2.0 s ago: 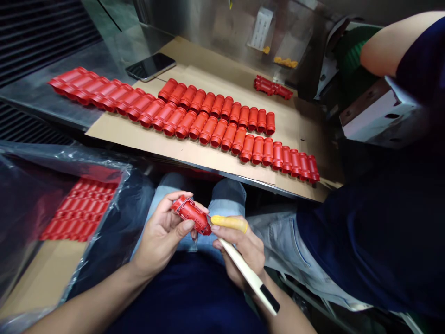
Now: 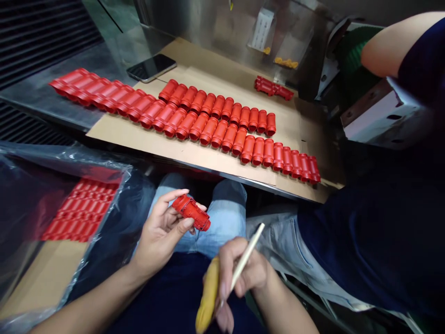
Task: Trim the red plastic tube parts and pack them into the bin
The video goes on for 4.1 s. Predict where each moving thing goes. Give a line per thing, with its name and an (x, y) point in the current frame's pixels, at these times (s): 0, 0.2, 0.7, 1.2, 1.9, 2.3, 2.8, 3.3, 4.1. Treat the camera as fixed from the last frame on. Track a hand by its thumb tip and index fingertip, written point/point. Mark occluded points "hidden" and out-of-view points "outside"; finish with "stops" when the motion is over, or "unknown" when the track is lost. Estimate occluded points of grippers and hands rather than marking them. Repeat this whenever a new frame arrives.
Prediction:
cream-handled trimming knife: (241, 265) (259, 250) (246, 267) (239, 280) (245, 261) (245, 261) (248, 270) (248, 268) (259, 251)
red plastic tube part: (192, 212) (192, 213) (193, 217) (195, 218) (202, 225) (202, 225) (201, 224) (202, 227) (206, 230)
left hand: (194, 219)/(186, 194) (191, 216)/(186, 192) (192, 218)/(189, 195) (194, 215)/(194, 198) (201, 227)/(197, 209) (201, 228)/(198, 209) (203, 227)/(197, 211) (204, 231)/(198, 212) (200, 230)/(196, 212)
right hand: (235, 267)/(223, 267) (225, 246)/(221, 240) (218, 243)/(212, 233) (221, 238)/(211, 232) (215, 235)/(211, 225) (215, 235)/(211, 226) (218, 237)/(213, 228) (217, 238)/(213, 228) (232, 233)/(227, 223)

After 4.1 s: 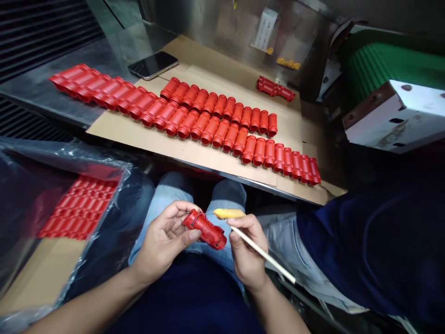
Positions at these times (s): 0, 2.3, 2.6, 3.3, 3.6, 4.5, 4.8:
cream-handled trimming knife: (260, 251) (290, 225) (276, 221) (252, 247) (236, 271) (246, 270) (249, 270)
red plastic tube part: (206, 230) (281, 129) stops
red plastic tube part: (286, 94) (309, 122) (239, 204) (209, 217) (205, 211) (200, 213) (201, 214)
left hand: (200, 230)/(197, 212) (297, 131)/(295, 124) (228, 211)/(227, 208) (204, 215)/(198, 203) (206, 207)/(202, 188) (199, 208)/(200, 195) (199, 208)/(200, 196)
right hand: (232, 234)/(228, 224) (275, 207)/(265, 207) (250, 210)/(244, 217) (224, 226)/(221, 234) (211, 236)/(207, 233) (215, 251)/(210, 241) (216, 252)/(212, 243)

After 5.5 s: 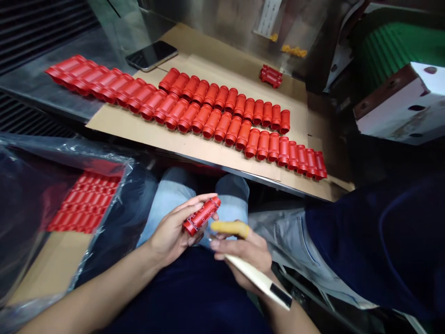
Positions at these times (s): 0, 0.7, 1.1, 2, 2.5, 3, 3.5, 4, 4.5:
cream-handled trimming knife: (252, 275) (246, 277) (246, 277) (256, 277) (257, 277) (259, 278) (254, 279) (260, 235) (264, 268)
left hand: (204, 202)/(214, 196) (209, 205)/(222, 203) (210, 205)/(222, 203) (203, 208)/(194, 197) (208, 215)/(194, 201) (205, 214)/(191, 204) (209, 205)/(201, 201) (211, 213)/(204, 207) (204, 215)/(199, 205)
right hand: (218, 248)/(214, 243) (210, 255)/(203, 251) (211, 255)/(204, 252) (230, 241)/(225, 231) (231, 240)/(226, 230) (232, 242)/(227, 232) (229, 239)/(222, 231) (241, 239)/(234, 237) (236, 238)/(232, 231)

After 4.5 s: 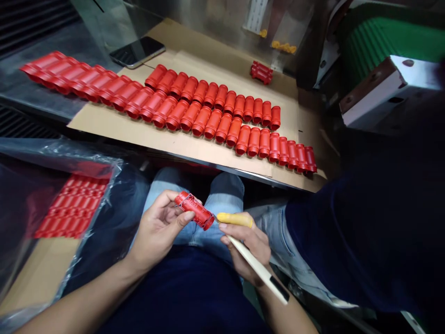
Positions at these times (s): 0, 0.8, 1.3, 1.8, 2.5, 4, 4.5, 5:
cream-handled trimming knife: (254, 263) (247, 268) (261, 262) (240, 261) (244, 258) (252, 252) (248, 260) (250, 260)
left hand: (195, 213)/(189, 204) (195, 213)/(185, 207) (191, 211)/(185, 203) (203, 222)/(199, 215) (203, 219)/(198, 214) (192, 213)/(190, 199) (191, 215)/(190, 200) (194, 217)/(192, 202)
right hand: (226, 235)/(222, 228) (220, 235)/(214, 228) (224, 261)/(220, 255) (211, 230)/(207, 222) (216, 233)/(211, 223) (221, 224)/(217, 218) (219, 234)/(214, 223) (219, 234)/(214, 224)

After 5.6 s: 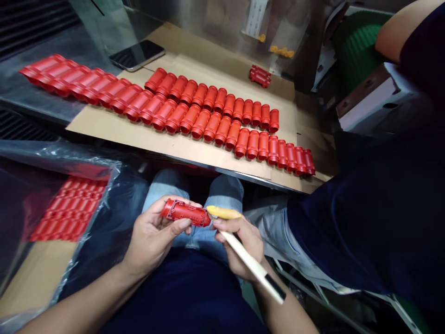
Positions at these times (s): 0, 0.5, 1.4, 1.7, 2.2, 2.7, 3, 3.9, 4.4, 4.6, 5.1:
cream-handled trimming knife: (248, 261) (251, 256) (253, 240) (253, 245) (256, 244) (252, 252) (223, 282) (237, 270) (255, 241) (257, 241) (259, 248)
left hand: (191, 217)/(188, 204) (198, 212)/(194, 209) (188, 214)/(190, 189) (188, 215)/(191, 190) (185, 213)/(187, 191) (185, 212)/(187, 190) (188, 206)/(189, 194) (196, 223)/(185, 206) (190, 216)/(185, 203) (190, 217)/(186, 201) (189, 210)/(190, 193)
right hand: (218, 236)/(214, 227) (219, 231)/(214, 227) (222, 228)/(216, 225) (221, 230)/(215, 225) (222, 231)/(215, 226) (219, 235)/(213, 227) (208, 244)/(197, 235) (215, 236)/(210, 221) (237, 214)/(236, 202) (236, 216)/(231, 210) (226, 229)/(220, 222)

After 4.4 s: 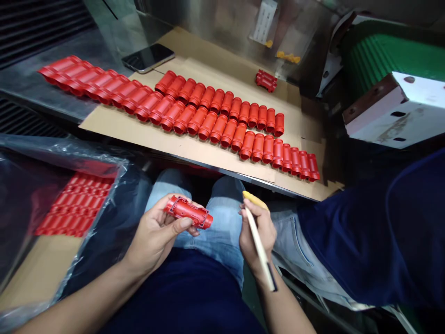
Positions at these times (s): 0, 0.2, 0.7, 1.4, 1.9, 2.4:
cream-handled trimming knife: (259, 243) (260, 244) (263, 251) (246, 267) (253, 279) (248, 274)
left hand: (195, 216)/(190, 203) (195, 217)/(191, 201) (194, 210)/(195, 193) (195, 207)/(200, 192) (195, 208)/(199, 192) (193, 208)/(197, 191)
right hand: (240, 215)/(240, 204) (239, 217)/(235, 212) (230, 231)/(225, 223) (212, 249)/(208, 239) (230, 235)/(224, 225) (210, 253)/(205, 246)

